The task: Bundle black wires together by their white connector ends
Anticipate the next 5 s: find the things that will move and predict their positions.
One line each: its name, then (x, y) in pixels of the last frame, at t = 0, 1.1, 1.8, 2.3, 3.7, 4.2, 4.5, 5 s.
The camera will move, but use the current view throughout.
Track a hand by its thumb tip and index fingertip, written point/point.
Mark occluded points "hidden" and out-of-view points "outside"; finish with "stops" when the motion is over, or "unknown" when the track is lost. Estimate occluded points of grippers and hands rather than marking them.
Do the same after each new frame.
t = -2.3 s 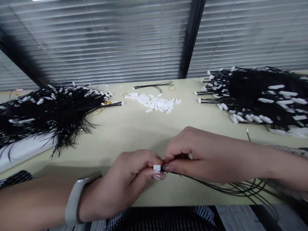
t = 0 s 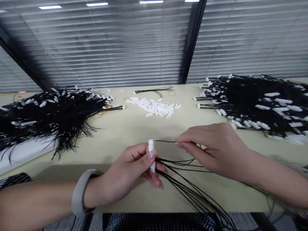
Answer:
left hand: (158, 154)/(159, 161) (162, 154)/(162, 164) (161, 153)/(160, 159) (156, 150)/(158, 158) (160, 150)/(161, 160) (163, 153)/(162, 162) (165, 154)/(163, 164) (167, 159)/(166, 169)
right hand: (185, 142)/(182, 147) (181, 163)/(194, 169) (183, 157)/(197, 166) (180, 161)/(202, 170) (185, 136)/(183, 144) (183, 138)/(184, 147) (181, 141)/(188, 154) (175, 143)/(182, 150)

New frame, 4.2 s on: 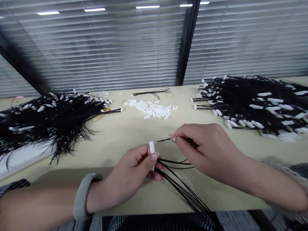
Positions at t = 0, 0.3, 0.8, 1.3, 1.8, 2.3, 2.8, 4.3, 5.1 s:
black wire bundle with white connectors: (168, 166) (169, 165) (169, 168) (168, 156) (166, 157) (166, 158) (166, 158) (167, 146) (169, 166)
left hand: (160, 154)/(159, 163) (162, 155)/(160, 165) (163, 160)/(163, 170) (154, 144)/(154, 152) (154, 148)/(155, 155) (155, 149)/(155, 155) (155, 148)/(156, 155) (147, 138)/(150, 145) (159, 156)/(159, 165)
right hand: (178, 139)/(180, 148) (177, 142)/(184, 154) (171, 143)/(178, 151) unknown

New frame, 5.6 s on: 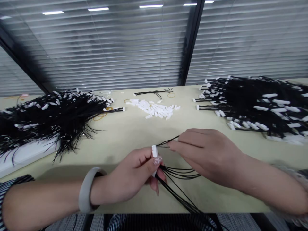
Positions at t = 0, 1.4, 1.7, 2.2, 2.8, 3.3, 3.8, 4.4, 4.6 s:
black wire bundle with white connectors: (171, 169) (174, 165) (175, 160) (168, 151) (167, 153) (173, 159) (171, 164) (172, 166) (172, 166)
left hand: (165, 159)/(161, 171) (161, 153)/(159, 163) (158, 149)/(158, 157) (154, 141)/(154, 149) (157, 144)/(157, 153) (159, 147)/(158, 156) (163, 153)/(162, 163) (164, 156)/(163, 166) (165, 157)/(164, 167)
right hand: (182, 147)/(176, 151) (193, 131)/(188, 132) (198, 123)/(191, 114) (183, 153)/(195, 163) (191, 143)/(193, 150) (254, 80)/(238, 69) (182, 139)/(186, 149) (179, 147)/(185, 159) (179, 143)/(193, 156)

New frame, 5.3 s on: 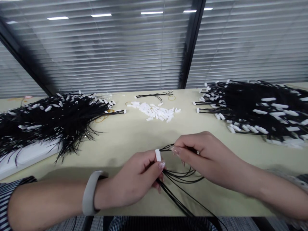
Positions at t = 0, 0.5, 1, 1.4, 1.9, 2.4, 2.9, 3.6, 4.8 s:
black wire bundle with white connectors: (173, 174) (175, 180) (176, 170) (170, 152) (168, 148) (165, 139) (166, 139) (173, 167) (173, 180)
left hand: (167, 163)/(163, 176) (166, 169)/(161, 183) (163, 157)/(162, 168) (154, 143)/(155, 151) (153, 141)/(154, 149) (149, 137)/(150, 144) (147, 136)/(149, 143) (164, 156)/(164, 167) (167, 164)/(163, 179)
right hand: (175, 148)/(184, 161) (172, 152)/(179, 165) (184, 131)/(182, 134) (190, 145)/(195, 153) (186, 164)/(169, 173) (177, 151)/(170, 150) (237, 90)/(224, 97) (179, 146)/(176, 149) (178, 166)/(178, 169)

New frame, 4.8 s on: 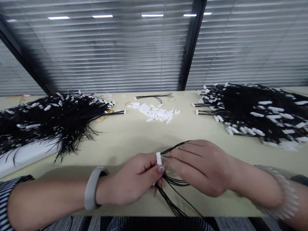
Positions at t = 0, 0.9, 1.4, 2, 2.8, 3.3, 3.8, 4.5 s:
black wire bundle with white connectors: (172, 180) (173, 183) (172, 180) (173, 180) (172, 186) (172, 189) (172, 176) (171, 153)
left hand: (167, 165)/(162, 179) (166, 166)/(161, 181) (166, 162)/(163, 174) (165, 163)/(163, 175) (166, 166)/(160, 180) (167, 169)/(161, 183) (163, 157)/(161, 169) (157, 144)/(157, 155)
right hand: (177, 166)/(177, 169) (178, 155)/(179, 162) (179, 156)/(166, 158) (179, 155)/(174, 157) (180, 158)/(176, 163) (176, 163)/(178, 169) (183, 156)/(171, 157) (247, 90)/(239, 96)

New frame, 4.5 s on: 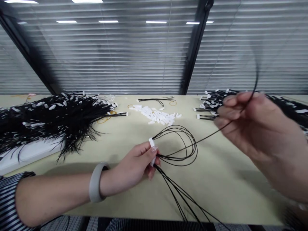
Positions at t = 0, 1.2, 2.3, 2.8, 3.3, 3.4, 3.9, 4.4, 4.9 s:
black wire bundle with white connectors: (173, 156) (175, 166) (175, 177) (175, 178) (171, 141) (170, 136) (169, 144) stops
left hand: (159, 147)/(158, 157) (163, 153)/(162, 165) (166, 163)/(161, 176) (167, 165)/(162, 178) (150, 137)/(154, 144) (148, 133)/(152, 140) (154, 141)/(155, 149) stops
right hand: (246, 98)/(239, 103) (186, 143)/(179, 145) (179, 151)/(177, 151) (177, 153)/(173, 155) (173, 150)/(167, 152) (169, 170)/(160, 169) (179, 155)/(177, 162) (178, 152)/(185, 164) (177, 159)/(173, 161)

